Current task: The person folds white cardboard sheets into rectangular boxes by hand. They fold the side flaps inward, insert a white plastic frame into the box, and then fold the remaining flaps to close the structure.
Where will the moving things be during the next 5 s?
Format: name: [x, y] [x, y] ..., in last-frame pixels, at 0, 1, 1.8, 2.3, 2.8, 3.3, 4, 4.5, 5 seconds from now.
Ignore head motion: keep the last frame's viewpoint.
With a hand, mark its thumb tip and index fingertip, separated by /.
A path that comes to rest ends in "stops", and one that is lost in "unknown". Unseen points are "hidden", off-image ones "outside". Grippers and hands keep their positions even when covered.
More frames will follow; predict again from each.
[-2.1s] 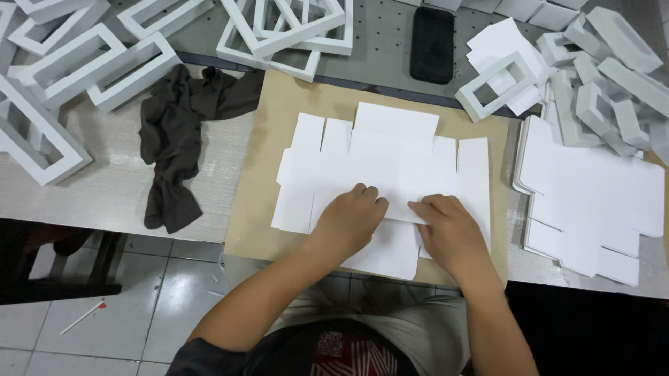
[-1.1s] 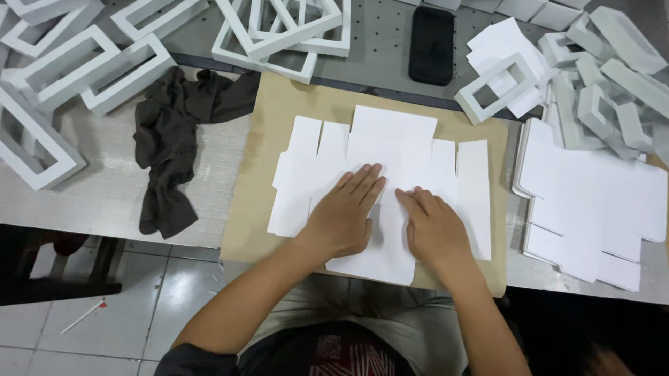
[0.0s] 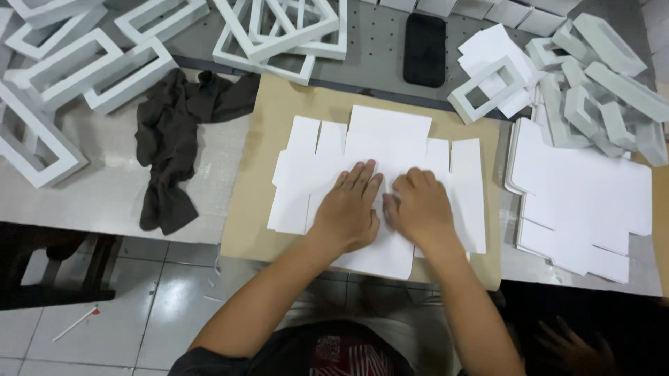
white cardboard box blank: [382, 180] [394, 154] [381, 172] [379, 166] [380, 165] [378, 166] [379, 162] [380, 162] [374, 155]
left hand: [370, 213]/[379, 175] [349, 240]/[349, 234] [358, 255]/[366, 251] [362, 232]/[361, 220] [359, 235]/[366, 221] [365, 197]/[379, 186] [380, 205]/[393, 189] [380, 205]/[392, 189] [373, 209]/[380, 209]
right hand: [390, 199]/[396, 191] [441, 181]/[443, 193] [483, 212]/[491, 182] [382, 247]/[380, 227] [388, 235]/[382, 214] [391, 197]/[390, 174] [385, 203]/[397, 171] [385, 203]/[397, 171] [413, 216]/[434, 188]

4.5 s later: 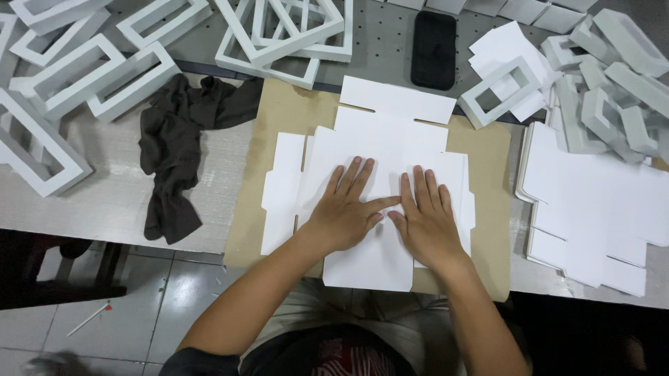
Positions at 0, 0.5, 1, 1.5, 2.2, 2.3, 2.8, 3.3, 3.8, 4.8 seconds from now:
white cardboard box blank: [385, 169] [379, 162] [375, 171] [374, 171] [373, 169] [374, 169] [373, 169] [380, 161] [406, 147] [373, 196]
left hand: [384, 214]/[397, 197] [378, 218]/[385, 219] [392, 256]/[388, 233] [370, 241]/[374, 223] [369, 244]/[371, 225] [369, 243]/[371, 226] [351, 242]/[354, 221] [383, 263]/[388, 238] [415, 266]/[438, 258] [394, 255]/[409, 229]
right hand: [390, 211]/[403, 177] [419, 225]/[441, 198] [413, 238]/[481, 210] [390, 242]/[389, 233] [401, 247]/[387, 239] [402, 247]/[386, 237] [393, 246]/[389, 236] [441, 214]/[444, 213] [506, 207]/[512, 207] [421, 281]/[416, 260]

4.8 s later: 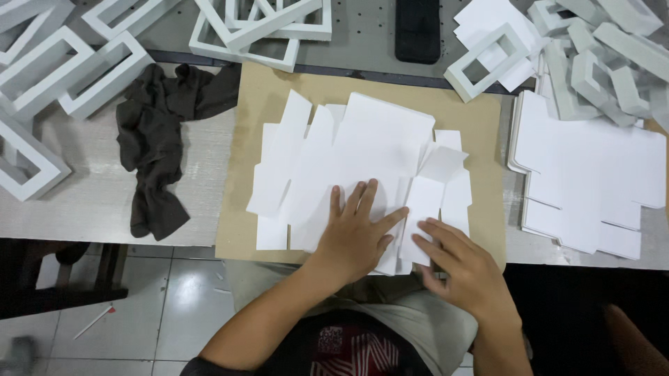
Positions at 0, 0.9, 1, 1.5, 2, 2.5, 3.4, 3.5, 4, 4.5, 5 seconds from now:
white cardboard box blank: [366, 178] [369, 180] [369, 179] [370, 180] [370, 179] [370, 178] [370, 182] [372, 182] [375, 190] stops
left hand: [392, 235]/[405, 208] [395, 239]/[405, 211] [396, 239]/[406, 208] [395, 242]/[409, 205] [395, 241]/[407, 205] [396, 241]/[408, 207] [284, 179]/[283, 163] [307, 185]/[314, 186] [280, 222]/[313, 189] [301, 218]/[319, 212] [288, 213]/[322, 198]
right hand: [420, 260]/[414, 238] [433, 239]/[419, 230] [433, 236]/[417, 228] [435, 224]/[428, 209] [434, 216]/[457, 182] [428, 206]/[433, 204] [428, 211]/[434, 203] [429, 210]/[436, 204] [453, 212]/[463, 218] [443, 211]/[454, 213] [379, 256]/[372, 244]

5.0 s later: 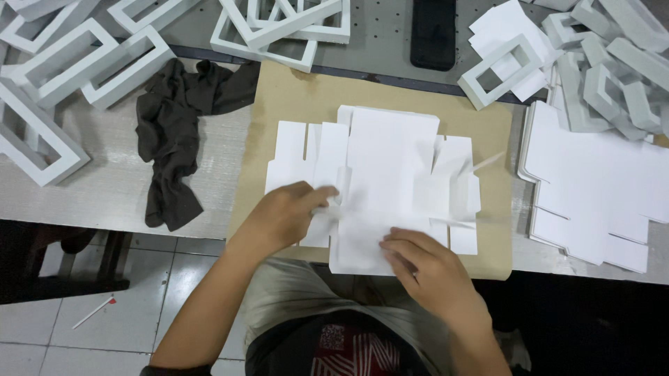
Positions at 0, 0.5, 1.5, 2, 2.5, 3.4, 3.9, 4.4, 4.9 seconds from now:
white cardboard box blank: [387, 191] [389, 190] [389, 191] [388, 194] [389, 192] [407, 235] [350, 140] [363, 179] [363, 204]
left hand: [300, 210]/[334, 197] [317, 205]/[331, 151] [334, 194]/[340, 189] [338, 196]/[339, 184] [336, 196]/[341, 181] [248, 174]/[331, 181] [333, 207]/[317, 185] [379, 259]/[385, 243] [411, 260]/[421, 224]
right hand: [389, 256]/[382, 244] [388, 262]/[380, 248] [387, 266]/[379, 249] [377, 278]/[377, 251] [381, 277]/[377, 252] [514, 280]/[510, 275] [457, 222]/[479, 204] [441, 233]/[419, 221] [433, 230]/[418, 228]

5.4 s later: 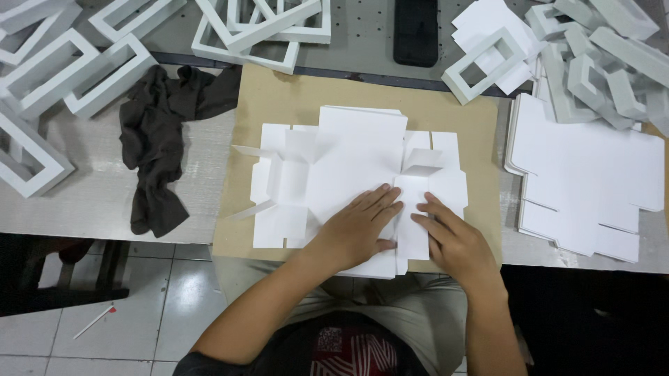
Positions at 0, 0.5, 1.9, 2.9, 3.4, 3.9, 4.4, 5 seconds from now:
white cardboard box blank: [358, 188] [358, 187] [357, 189] [354, 197] stops
left hand: [394, 244]/[399, 205] [394, 245]/[399, 206] [328, 222]/[324, 192] [303, 204]/[297, 172] [303, 196]/[311, 171] [301, 197]/[320, 168] [329, 169]/[334, 170] [327, 166]/[311, 144]
right hand: [425, 225]/[413, 219] [416, 202]/[423, 209] [483, 185]/[458, 195] [411, 206]/[441, 173] [408, 168]/[396, 167] [390, 172]/[391, 172] [386, 172]/[387, 174] [383, 176]/[412, 138]

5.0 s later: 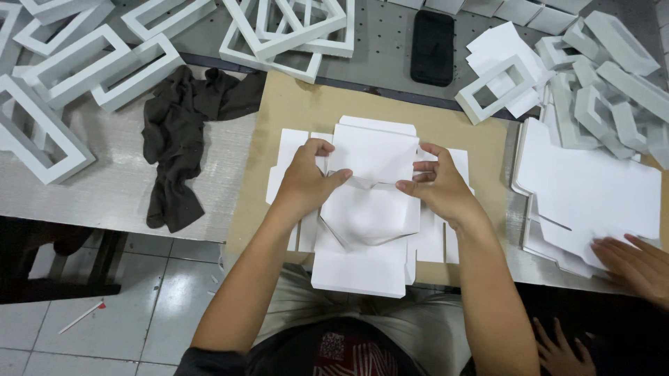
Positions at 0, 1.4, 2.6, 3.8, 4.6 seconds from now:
white cardboard box blank: [369, 209] [367, 223] [368, 226] [371, 244] [372, 245]
left hand: [345, 173]/[329, 151] [325, 187]/[338, 182] [335, 183]/[345, 190] [357, 205]/[365, 197] [356, 207]/[366, 200]
right hand: [396, 186]/[425, 152] [397, 211]/[405, 200] [418, 197]/[400, 186] [416, 205]/[411, 180] [414, 214]/[410, 184]

